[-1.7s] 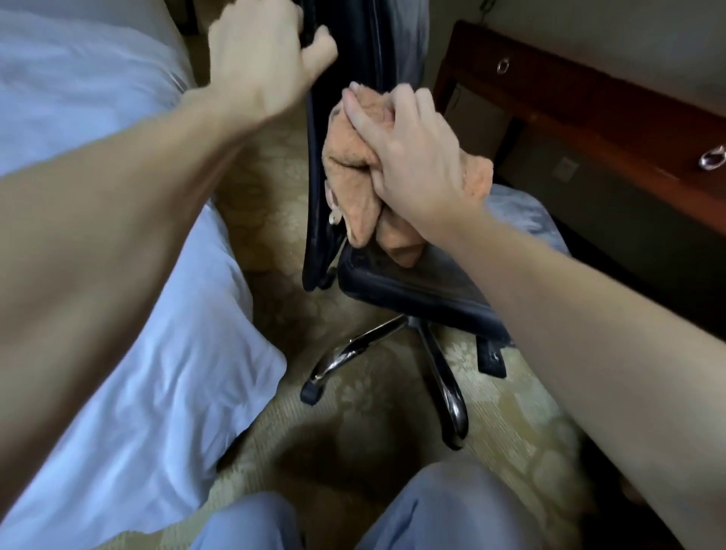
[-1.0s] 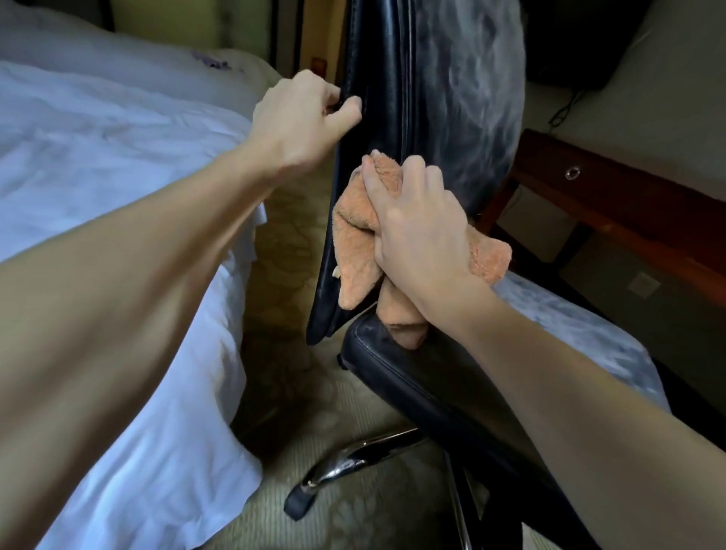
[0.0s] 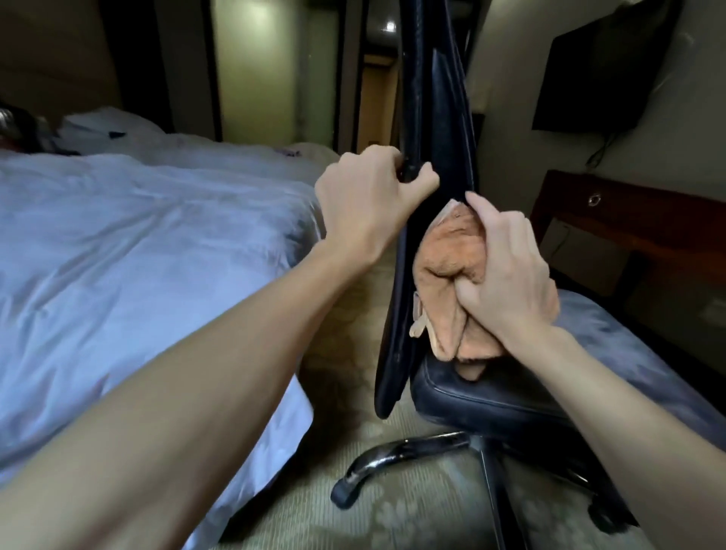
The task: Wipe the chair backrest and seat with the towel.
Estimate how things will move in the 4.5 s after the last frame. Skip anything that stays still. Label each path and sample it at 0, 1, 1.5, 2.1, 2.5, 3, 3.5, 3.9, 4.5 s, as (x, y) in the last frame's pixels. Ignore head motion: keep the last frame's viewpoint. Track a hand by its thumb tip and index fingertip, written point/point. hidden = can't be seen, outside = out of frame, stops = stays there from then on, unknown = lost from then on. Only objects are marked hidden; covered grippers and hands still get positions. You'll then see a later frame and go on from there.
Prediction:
orange towel: (467, 284) (408, 355) (412, 307) (417, 323) (410, 347) (401, 348) (389, 323) (378, 342) (396, 344)
black leather swivel office chair: (471, 318) (444, 309) (435, 314) (434, 318) (432, 315) (441, 308) (426, 300) (425, 301) (418, 305)
left hand: (428, 161)/(394, 186) (390, 181)/(369, 209) (382, 178)/(366, 199) (381, 179)/(380, 189) (383, 178)/(384, 187) (378, 214)/(376, 183) (354, 220)/(363, 250) (354, 220)/(365, 249) (357, 230)/(368, 221)
right hand: (464, 274)/(474, 196) (411, 350)/(400, 310) (421, 281)/(409, 243) (430, 310)/(422, 270) (416, 320)/(405, 294) (400, 316)/(393, 304) (401, 297)/(395, 279) (379, 323)/(374, 307) (396, 315)/(393, 311)

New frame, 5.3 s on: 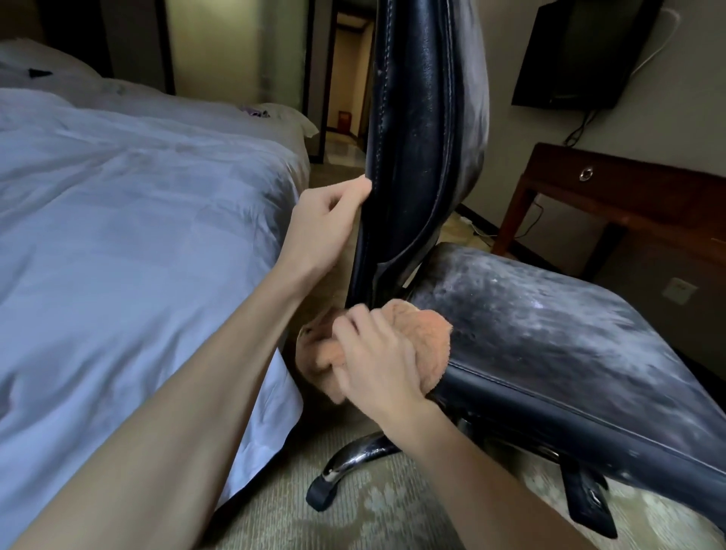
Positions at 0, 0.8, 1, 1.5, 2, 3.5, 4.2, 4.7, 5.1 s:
orange towel: (380, 349) (335, 400) (337, 391) (348, 406) (467, 261) (407, 331) (437, 366) (438, 363) (421, 371)
black leather swivel office chair: (431, 284) (424, 286) (426, 286) (432, 284) (439, 290) (419, 281) (421, 280) (414, 289) (421, 290)
left hand: (370, 178)/(375, 201) (377, 215)/(359, 174) (372, 217)/(362, 180) (377, 229)/(355, 185) (373, 235)/(361, 195) (359, 257)/(356, 229) (366, 267)/(357, 247) (381, 272)/(355, 268) (391, 280)/(362, 267)
right hand: (340, 365)/(341, 339) (341, 395)/(344, 375) (351, 383)/(354, 349) (349, 364)/(349, 346) (509, 231)/(500, 190) (367, 345)/(357, 321) (425, 381)/(407, 364) (424, 379)/(408, 362) (399, 402)/(385, 387)

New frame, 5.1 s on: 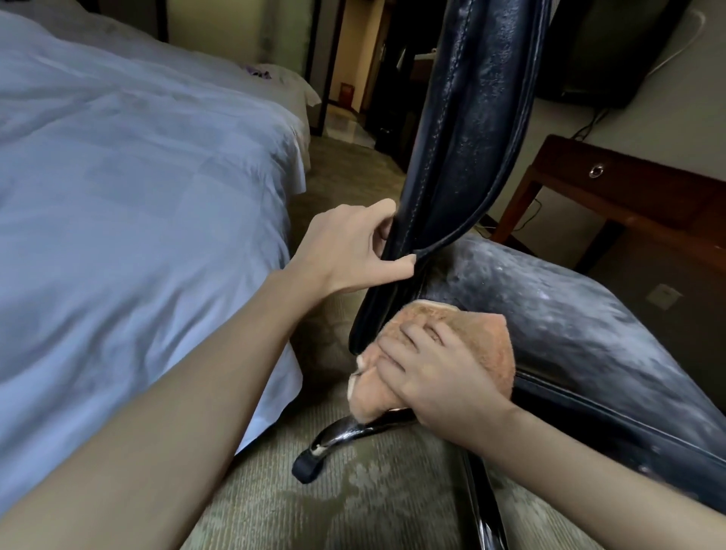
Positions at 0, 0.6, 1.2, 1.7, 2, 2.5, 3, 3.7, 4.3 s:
orange towel: (431, 354) (511, 386) (472, 366) (485, 385) (464, 355) (503, 436) (403, 348) (507, 449) (549, 435)
black leather swivel office chair: (442, 270) (439, 261) (466, 249) (468, 248) (467, 250) (484, 251) (488, 256) (463, 253) (463, 257)
left hand: (411, 256)/(381, 239) (375, 222)/(343, 227) (429, 284)/(415, 324) (408, 277)/(415, 314) (439, 296)/(424, 321) (419, 276)/(403, 293) (396, 290)/(403, 312) (430, 296)/(421, 347) (419, 295)/(406, 319)
right hand: (406, 383)/(391, 368) (462, 415)/(455, 406) (419, 392)/(428, 382) (433, 425)/(438, 404) (425, 385)/(418, 356) (434, 461)/(434, 421) (391, 340)/(390, 317) (475, 410)/(473, 396) (514, 466)/(506, 448)

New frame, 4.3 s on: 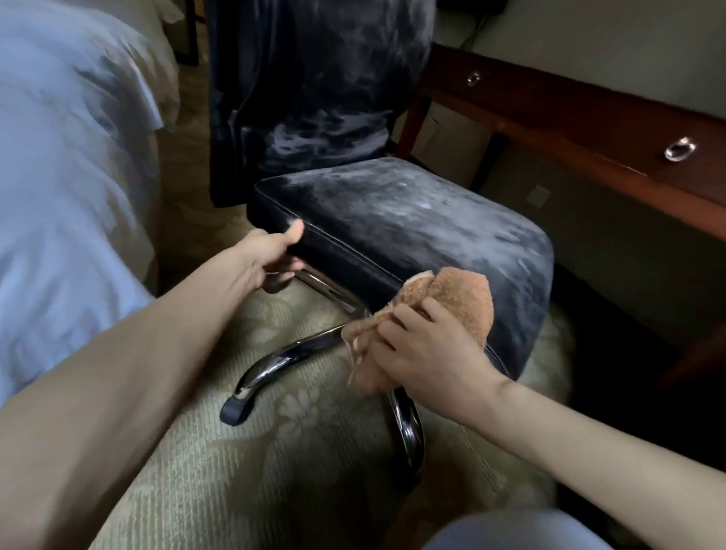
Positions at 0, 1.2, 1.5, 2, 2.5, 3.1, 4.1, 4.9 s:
orange towel: (422, 323) (520, 404) (480, 348) (403, 290) (336, 269) (242, 173) (225, 271) (316, 200)
black leather swivel office chair: (335, 172) (365, 178) (364, 173) (340, 165) (326, 161) (313, 149) (326, 154) (342, 152)
left hand: (304, 221)/(297, 248) (360, 244)/(345, 269) (320, 221)/(311, 245) (328, 231)/(318, 264) (188, 135)/(188, 152) (199, 79)/(255, 111) (222, 90)/(218, 92) (251, 96)/(215, 29)
right hand: (395, 356)/(389, 343) (497, 407)/(486, 410) (436, 354)/(428, 356) (363, 292)/(360, 298) (329, 274)/(311, 246) (228, 179)/(244, 111) (223, 218)/(211, 192) (354, 162)/(372, 141)

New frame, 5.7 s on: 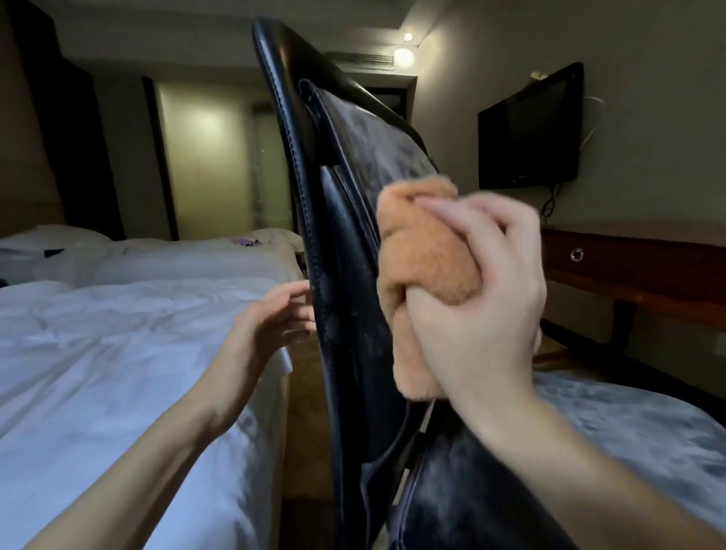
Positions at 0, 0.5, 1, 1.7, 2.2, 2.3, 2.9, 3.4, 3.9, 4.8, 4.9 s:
orange towel: (431, 278) (434, 373) (447, 245) (350, 84) (353, 136) (360, 140) (395, 148) (369, 132) (347, 107) (383, 111) (367, 135)
black leather swivel office chair: (431, 425) (437, 425) (443, 393) (459, 259) (467, 263) (459, 263) (445, 252) (454, 250) (450, 264) (428, 287) (425, 290)
left hand: (291, 300)/(326, 292) (272, 269)/(320, 280) (304, 83)/(312, 106) (259, 7)/(298, 62) (277, 25)/(313, 55) (282, 39)/(314, 60) (286, 57)/(311, 56) (274, 47)/(297, 47) (278, 45)/(300, 44) (295, 51)/(304, 55) (294, 53)/(302, 58)
right hand: (420, 277)/(426, 204) (381, 397)/(366, 405) (441, 233)/(470, 167) (352, 22)/outside (344, 92)/(341, 62) (358, 105)/(354, 73) (390, 105)/(387, 77) (358, 102)/(327, 80) (340, 73)/(323, 52) (375, 83)/(370, 53) (355, 115)/(349, 93)

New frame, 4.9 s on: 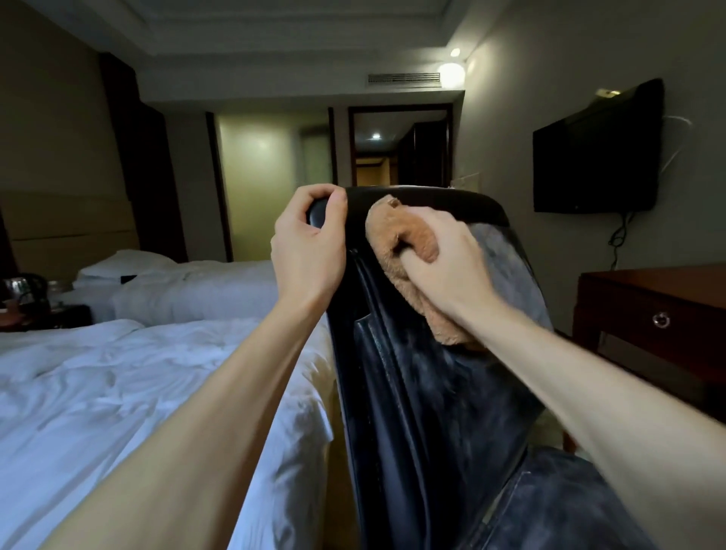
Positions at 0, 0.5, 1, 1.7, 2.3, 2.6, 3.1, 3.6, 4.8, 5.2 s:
orange towel: (414, 263) (428, 367) (431, 333) (437, 256) (440, 428) (480, 261) (439, 403) (476, 309) (461, 439) (506, 411)
black leather swivel office chair: (482, 482) (500, 502) (505, 509) (508, 485) (512, 522) (509, 497) (506, 516) (515, 507) (507, 528) (510, 529)
left hand: (336, 191)/(344, 194) (348, 199)/(348, 191) (339, 242)/(342, 248) (343, 247)/(344, 259) (338, 252)/(339, 261) (340, 252)/(343, 263) (339, 259)/(339, 263) (354, 330)/(379, 344) (352, 337)/(370, 360) (355, 339)/(372, 363)
right hand: (401, 249)/(394, 213) (431, 353)/(406, 312) (417, 347)/(399, 309) (428, 247)/(428, 203) (449, 435)/(430, 389) (486, 249)/(486, 209) (434, 410)/(430, 363) (478, 306)/(475, 269) (453, 432)/(463, 406) (500, 403)/(509, 370)

